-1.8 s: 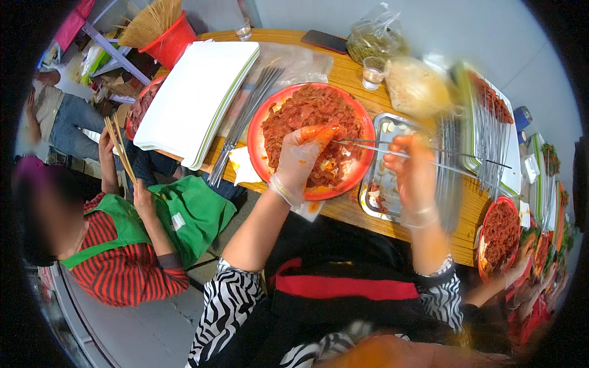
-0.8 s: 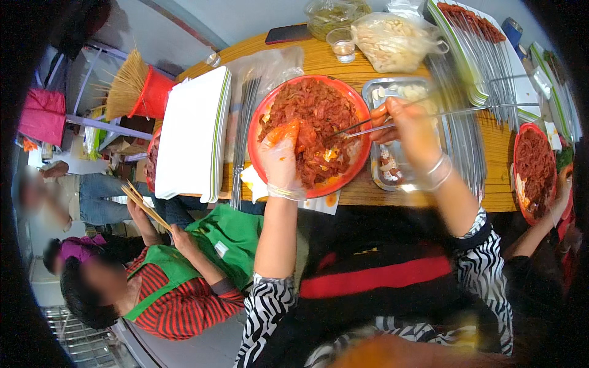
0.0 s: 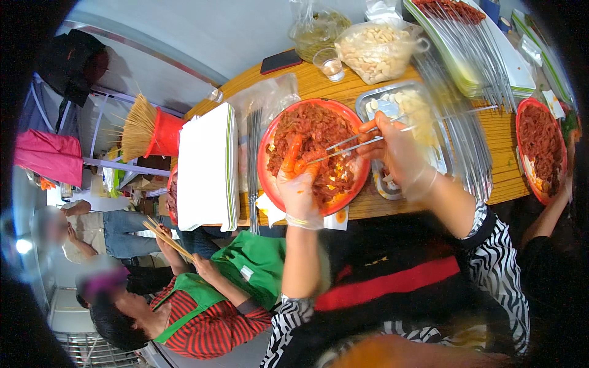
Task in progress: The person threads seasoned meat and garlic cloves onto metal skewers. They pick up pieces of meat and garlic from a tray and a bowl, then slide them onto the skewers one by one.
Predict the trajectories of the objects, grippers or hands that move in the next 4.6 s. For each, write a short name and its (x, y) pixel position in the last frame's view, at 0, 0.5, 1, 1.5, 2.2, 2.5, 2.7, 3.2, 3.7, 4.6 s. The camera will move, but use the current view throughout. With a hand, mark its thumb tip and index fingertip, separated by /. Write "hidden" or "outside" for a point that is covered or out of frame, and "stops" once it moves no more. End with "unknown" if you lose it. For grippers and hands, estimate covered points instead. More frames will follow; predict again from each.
pair of metal skewers: (405, 123) (397, 129) (398, 129) (407, 127) (395, 131) (411, 125) (390, 129) (410, 125) (423, 118) (471, 121)
strip of seasoned meat: hidden hidden hidden hidden hidden hidden (310, 161) (312, 163) (318, 168) (348, 163)
left hand: (318, 162)/(299, 138) (317, 162)/(297, 140) (324, 169)/(313, 151) (318, 169)/(327, 164) (310, 165)/(311, 156) (303, 162)/(303, 151) (303, 160)/(303, 146) (294, 156)/(295, 144) (299, 161)/(304, 153) (336, 160)/(339, 147)
right hand: (379, 112)/(364, 132) (380, 116)/(366, 132) (386, 111)/(367, 126) (388, 110)/(370, 127) (377, 118)/(366, 137) (387, 113)/(374, 132) (367, 118)/(354, 136) (370, 130)/(363, 146) (396, 110)/(384, 129) (414, 112)/(409, 119)

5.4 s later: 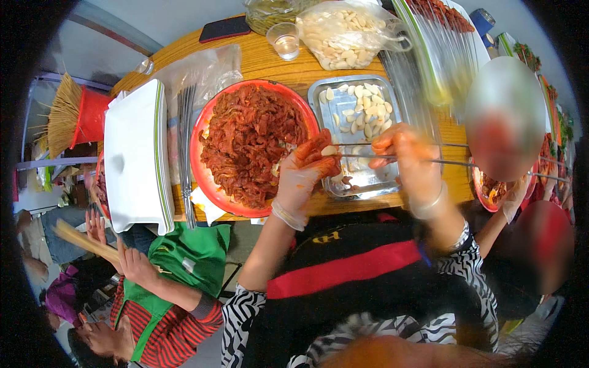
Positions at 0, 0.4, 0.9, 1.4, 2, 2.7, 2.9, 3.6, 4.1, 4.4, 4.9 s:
pair of metal skewers: (433, 153) (439, 169) (427, 139) (426, 139) (423, 144) (430, 156) (430, 155) (430, 144) (434, 151) (433, 150) (427, 152)
strip of seasoned meat: (329, 162) (333, 170) (332, 176) (336, 168) (336, 169) (341, 173) (339, 175) (334, 168) (337, 171) (334, 174) (328, 174)
left hand: (332, 160)/(328, 137) (330, 160)/(332, 146) (330, 170)/(332, 153) (329, 163)/(333, 146) (331, 166)/(336, 151) (335, 165)/(339, 146) (334, 167)/(337, 148) (336, 169)/(334, 145) (329, 164)/(334, 148) stops
right hand: (399, 134)/(381, 147) (396, 152)/(384, 161) (408, 120)/(383, 136) (420, 121)/(395, 131) (416, 123)/(392, 136) (415, 139)/(392, 150) (418, 140)/(394, 152) (408, 130)/(386, 147) (410, 136)/(388, 149) (411, 136)/(389, 151) (400, 144)/(379, 160)

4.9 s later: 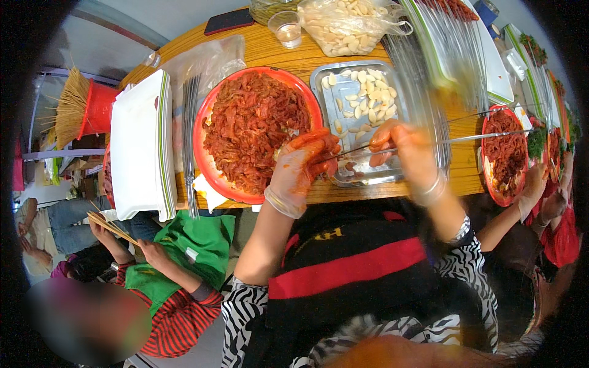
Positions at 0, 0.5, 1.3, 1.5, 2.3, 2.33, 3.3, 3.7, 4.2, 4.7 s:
pair of metal skewers: (428, 134) (424, 131) (416, 188) (405, 199) (380, 191) (379, 191) (370, 216) (362, 166) (336, 150) (462, 42)
strip of seasoned meat: (327, 159) (330, 157) (314, 143) (311, 141) (304, 138) (303, 138) (310, 141) (290, 121) (231, 102) outside
left hand: (319, 142)/(328, 134) (328, 149)/(334, 139) (301, 133)/(308, 124) (298, 130)/(305, 119) (296, 128)/(296, 118) (295, 128)/(296, 118) (289, 124)/(293, 113) (275, 112)/(272, 97) (225, 83)/(208, 78) (205, 95)/(223, 79)
right hand: (399, 125)/(378, 144) (410, 113)/(387, 131) (386, 167)/(371, 164) (364, 175)/(359, 170) (347, 172)/(340, 164) (345, 173)/(339, 164) (321, 168)/(317, 152) (344, 152)/(333, 133) (358, 153)/(338, 140) (480, 70)/(465, 53)

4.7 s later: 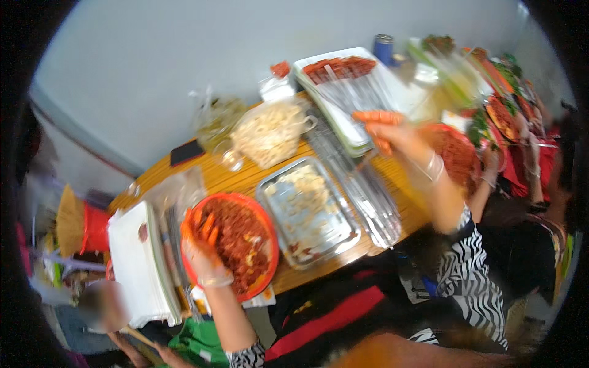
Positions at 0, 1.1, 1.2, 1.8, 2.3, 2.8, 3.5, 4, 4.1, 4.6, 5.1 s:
pair of metal skewers: (345, 115) (370, 105) (364, 106) hidden hidden hidden hidden hidden hidden hidden hidden
pair of metal skewers: hidden hidden hidden hidden hidden (358, 188) (318, 201) (302, 206) (303, 205) (306, 216) (307, 224)
strip of seasoned meat: (281, 69) (341, 71) (341, 72) hidden hidden hidden hidden hidden hidden hidden hidden
left hand: (181, 225)/(191, 209) (221, 246)/(216, 231) (220, 248)/(215, 233) (209, 258)/(205, 244) (210, 258)/(206, 245) (212, 260)/(209, 245) (215, 258)/(209, 244) (216, 262)/(211, 250) (216, 260)/(210, 248) (206, 265)/(196, 256) (219, 263)/(211, 253)
right hand: (368, 129)/(354, 121) (391, 122)/(398, 121) (376, 147)/(387, 144) (364, 189)/(371, 186) (366, 193)/(372, 190) (365, 197)/(371, 197) (319, 206)/(324, 212) (309, 230)/(293, 230) (298, 227)/(294, 227) (277, 223)/(268, 178) (269, 213)/(260, 209)

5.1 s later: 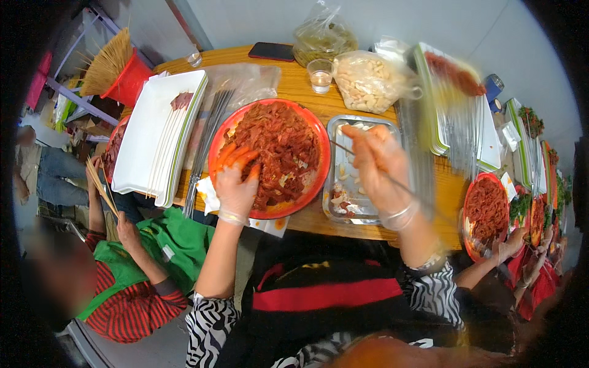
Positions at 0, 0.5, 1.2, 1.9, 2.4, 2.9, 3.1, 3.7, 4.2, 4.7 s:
pair of metal skewers: (387, 177) (422, 169) (414, 176) (411, 193) (410, 196) (407, 196) stops
strip of seasoned meat: hidden hidden hidden hidden hidden hidden hidden hidden (257, 184) (242, 173)
left hand: (252, 168)/(251, 153) (263, 167)/(262, 152) (244, 196)/(240, 183) (270, 192)/(260, 179) (267, 199)/(256, 188) (245, 190)/(243, 185) (237, 185)/(239, 182) (251, 195)/(257, 177) (261, 188)/(256, 180) (230, 170)/(234, 166)
right hand: (358, 144)/(350, 135) (380, 166)/(380, 173) (379, 174)/(373, 176) (380, 186)/(375, 185) (378, 190)/(373, 188) (378, 191)/(372, 188) (379, 190)/(372, 187) (381, 188)/(372, 191) (376, 189)/(369, 193) (381, 188)/(373, 190)

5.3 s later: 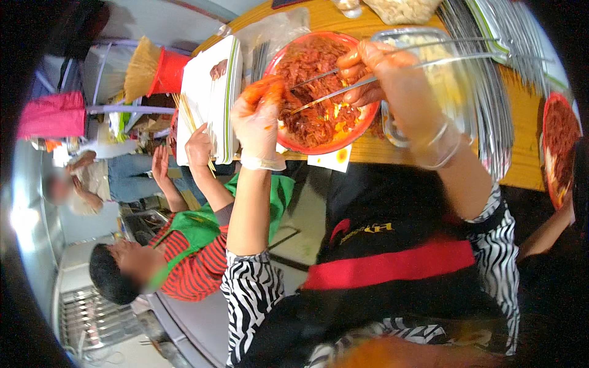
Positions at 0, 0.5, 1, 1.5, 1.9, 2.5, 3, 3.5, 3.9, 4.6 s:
pair of metal skewers: (391, 63) (396, 54) (405, 50) (392, 39) (403, 32) (413, 39) (419, 40) (414, 45) (419, 48) (421, 77)
strip of seasoned meat: (286, 99) (294, 87) (292, 83) (295, 80) (309, 81) (324, 77) (337, 75) (339, 84) (345, 81) (346, 103)
left hand: (279, 92)/(275, 84) (282, 75)/(284, 69) (267, 71)/(279, 70) (289, 79)/(291, 65) (315, 88)/(313, 72) (319, 86)/(323, 77) (338, 92)/(339, 86) (331, 86)/(339, 80) (338, 90)/(347, 88) (333, 90)/(339, 79)
right hand: (364, 43)/(346, 63) (355, 41)/(347, 64) (364, 41)/(357, 61) (363, 15)/(349, 37) (377, 16)/(359, 36) (390, 20)/(373, 38) (393, 21)/(377, 39) (392, 24)/(379, 44) (400, 27)/(385, 46) (397, 63)/(386, 89)

